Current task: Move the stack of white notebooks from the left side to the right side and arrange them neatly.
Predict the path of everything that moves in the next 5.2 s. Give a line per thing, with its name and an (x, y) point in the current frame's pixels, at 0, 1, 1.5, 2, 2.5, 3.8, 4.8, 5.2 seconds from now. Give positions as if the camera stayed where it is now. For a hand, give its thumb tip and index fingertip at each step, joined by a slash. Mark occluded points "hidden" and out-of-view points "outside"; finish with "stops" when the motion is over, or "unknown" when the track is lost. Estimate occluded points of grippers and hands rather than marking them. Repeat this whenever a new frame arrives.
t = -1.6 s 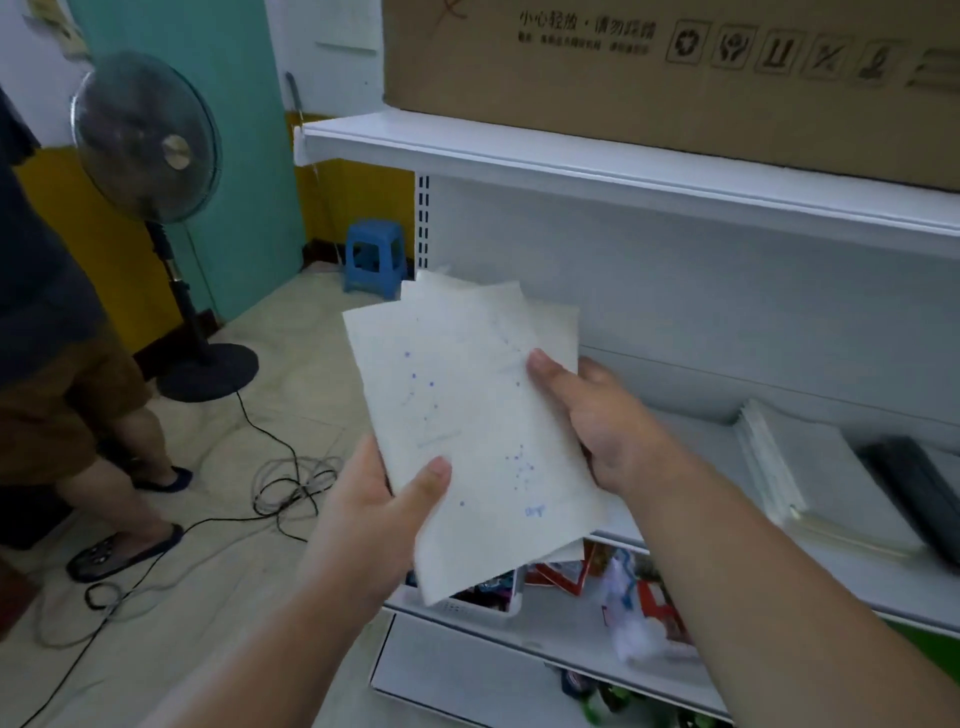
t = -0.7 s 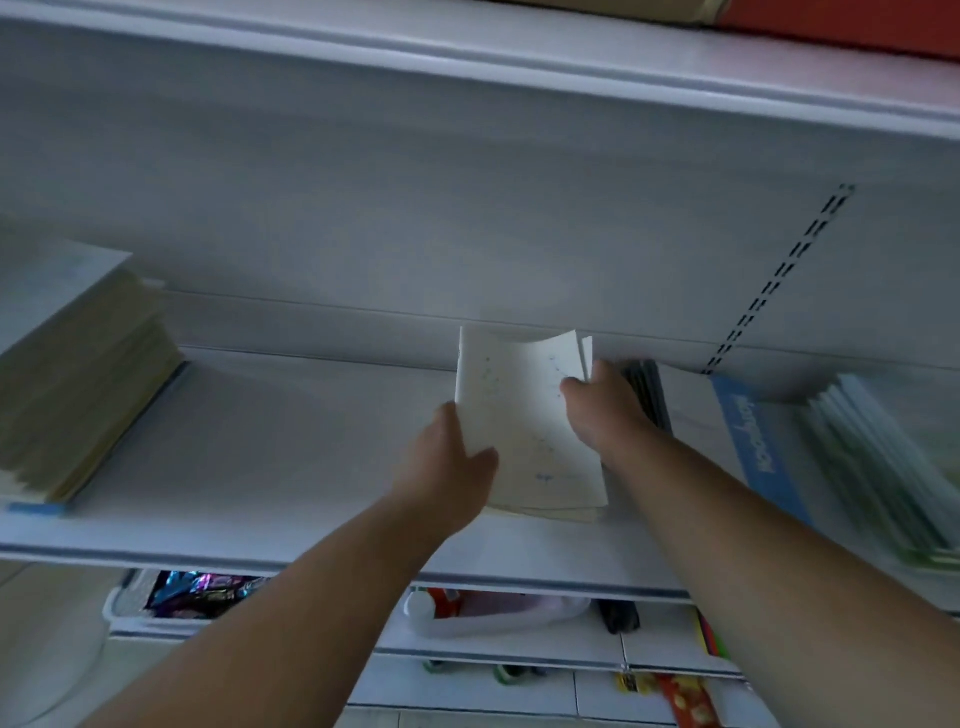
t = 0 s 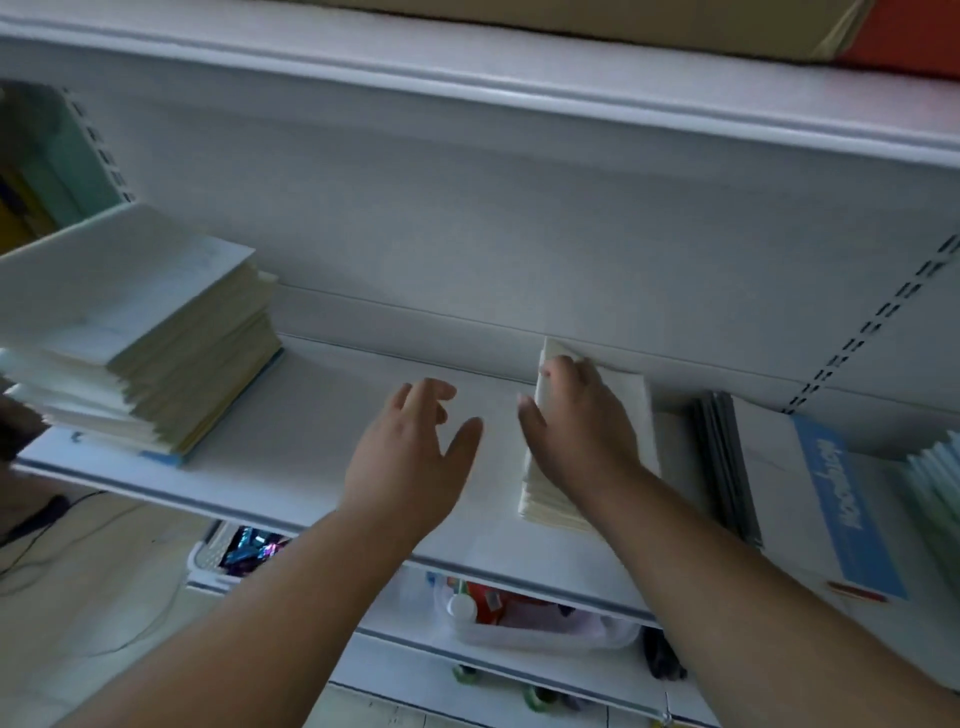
white notebooks with blue speckles: (120, 282) (41, 278) outside outside outside (579, 416) (610, 413) (610, 413)
left hand: (480, 412)/(452, 381) outside outside outside outside (529, 422)/(518, 381) (443, 370)/(433, 344) (89, 268)/(81, 241)
right hand: (523, 393)/(547, 370) (130, 311)/(146, 329) (53, 298)/(117, 350) (45, 340)/(24, 333) (130, 324)/(177, 343) (627, 374)/(629, 392) (480, 362)/(507, 356) (208, 312)/(255, 347)

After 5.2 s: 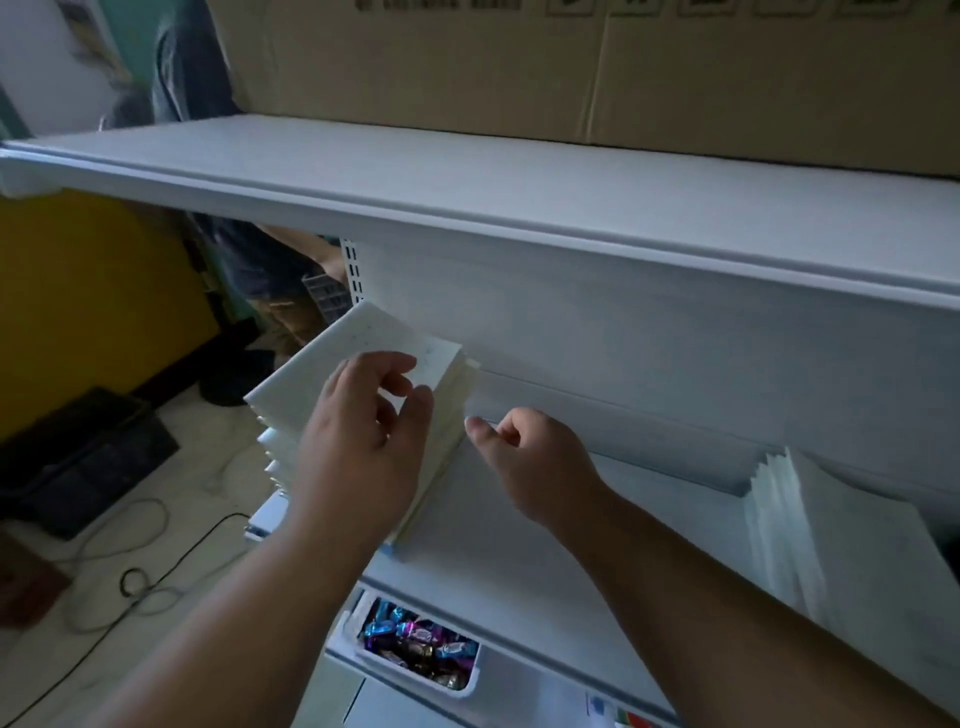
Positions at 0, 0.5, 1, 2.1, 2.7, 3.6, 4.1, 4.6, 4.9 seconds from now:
white notebooks with blue speckles: (342, 360) (404, 400) (403, 395) (191, 408) (171, 377) (700, 560) (874, 567) stops
left hand: (420, 387)/(414, 360) (238, 366)/(248, 348) (246, 391)/(246, 367) (79, 468)/(101, 444) (41, 423)/(61, 390) (619, 562)/(638, 497) (830, 551)/(801, 523) (817, 539)/(779, 509) (539, 487)/(535, 455)
right hand: (471, 416)/(509, 453) (448, 403)/(464, 424) (458, 386)/(461, 420) (373, 381)/(385, 442) (364, 398)/(369, 393) (818, 492)/(780, 494) (934, 514)/(945, 524) (852, 525)/(877, 510) (648, 493)/(665, 487)

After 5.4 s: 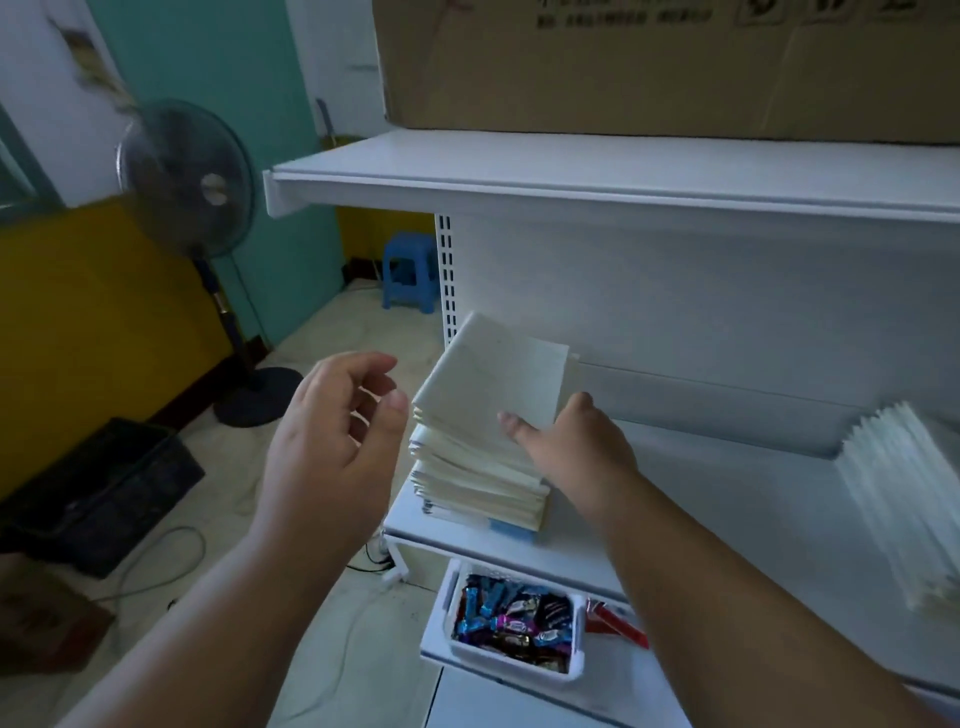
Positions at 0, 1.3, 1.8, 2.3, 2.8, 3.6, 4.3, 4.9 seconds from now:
white notebooks with green speckles: (489, 387) (530, 401) (537, 390) (403, 371) (407, 379) (479, 405) outside outside
left hand: (391, 392)/(393, 363) (405, 395)/(414, 385) (408, 396)/(410, 392) (344, 408)/(351, 394) (346, 403)/(354, 393) (419, 421)/(423, 402) outside outside/(931, 505)
right hand: (504, 407)/(565, 417) (578, 433)/(601, 455) (595, 404)/(600, 402) (577, 449)/(588, 480) (534, 365)/(534, 418) (585, 417)/(552, 437) outside outside

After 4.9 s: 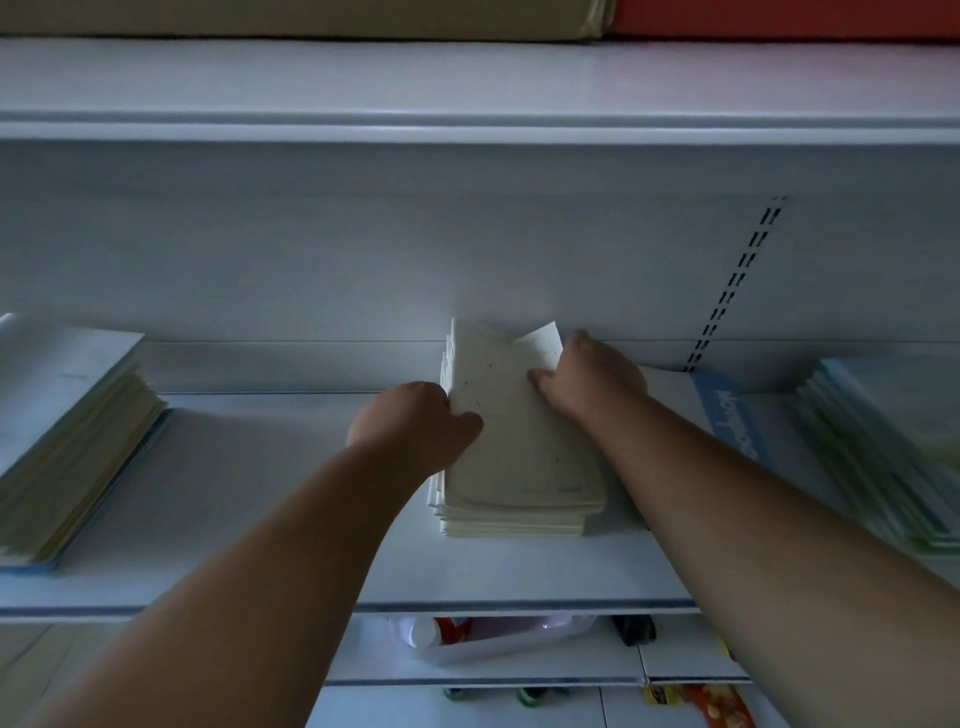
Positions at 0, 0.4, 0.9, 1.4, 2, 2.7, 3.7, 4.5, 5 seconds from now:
plain white notebooks: (53, 383) (53, 383) (53, 383) (56, 393) outside outside outside (340, 448) (356, 460)
left hand: (464, 416)/(435, 433) (363, 414)/(335, 461) outside outside outside outside outside (249, 472)/(261, 465) (286, 477)/(285, 473)
right hand: (534, 365)/(574, 346) (410, 362)/(445, 349) outside (19, 434)/(77, 442) outside/(69, 448) outside/(19, 416) outside (360, 398)/(396, 399) (394, 414)/(418, 391)

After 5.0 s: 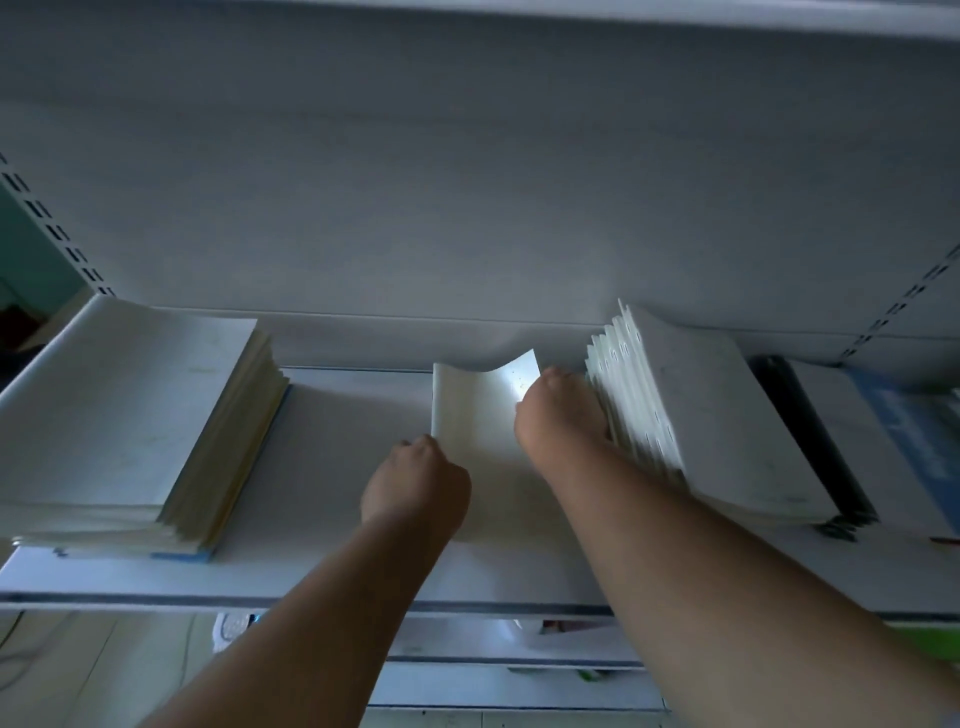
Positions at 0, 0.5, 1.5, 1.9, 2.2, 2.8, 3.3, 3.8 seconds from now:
plain white notebooks: (120, 408) (120, 408) (128, 408) outside outside outside outside (362, 451)
left hand: (441, 466)/(430, 460) (148, 438)/(159, 442) outside outside outside outside outside (248, 483)/(263, 467)
right hand: (537, 402)/(558, 377) (251, 412)/(302, 401) (172, 418)/(199, 423) (84, 394)/(181, 446) (164, 425)/(198, 419) (134, 457)/(204, 463) (38, 439)/outside (405, 366)/(451, 370)

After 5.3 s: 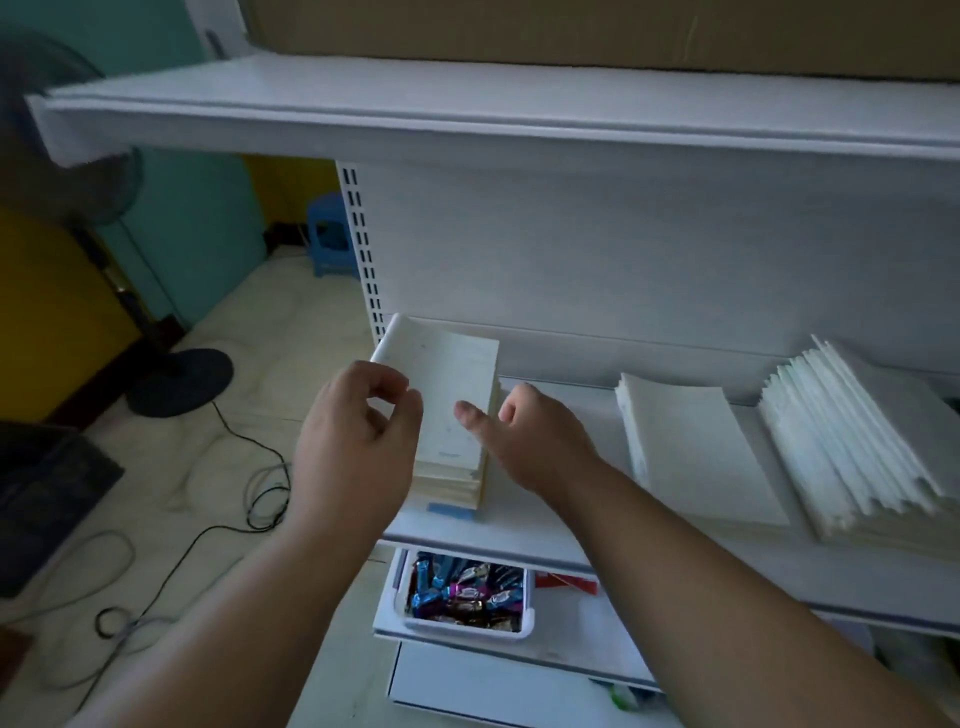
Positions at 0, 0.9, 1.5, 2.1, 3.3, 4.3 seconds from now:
white notebooks with green speckles: (442, 387) (296, 331) (275, 338) (290, 371) (689, 419) (721, 432)
left hand: (409, 386)/(407, 387) (291, 402)/(294, 381) (272, 385)/(283, 382) (279, 412)/(285, 406) (629, 436)/(609, 416) (588, 408)/(574, 427)
right hand: (459, 401)/(501, 419) (461, 345)/(455, 378) (510, 392)/(525, 382) (464, 388)/(504, 407) (728, 381)/(742, 392) (632, 396)/(657, 399)

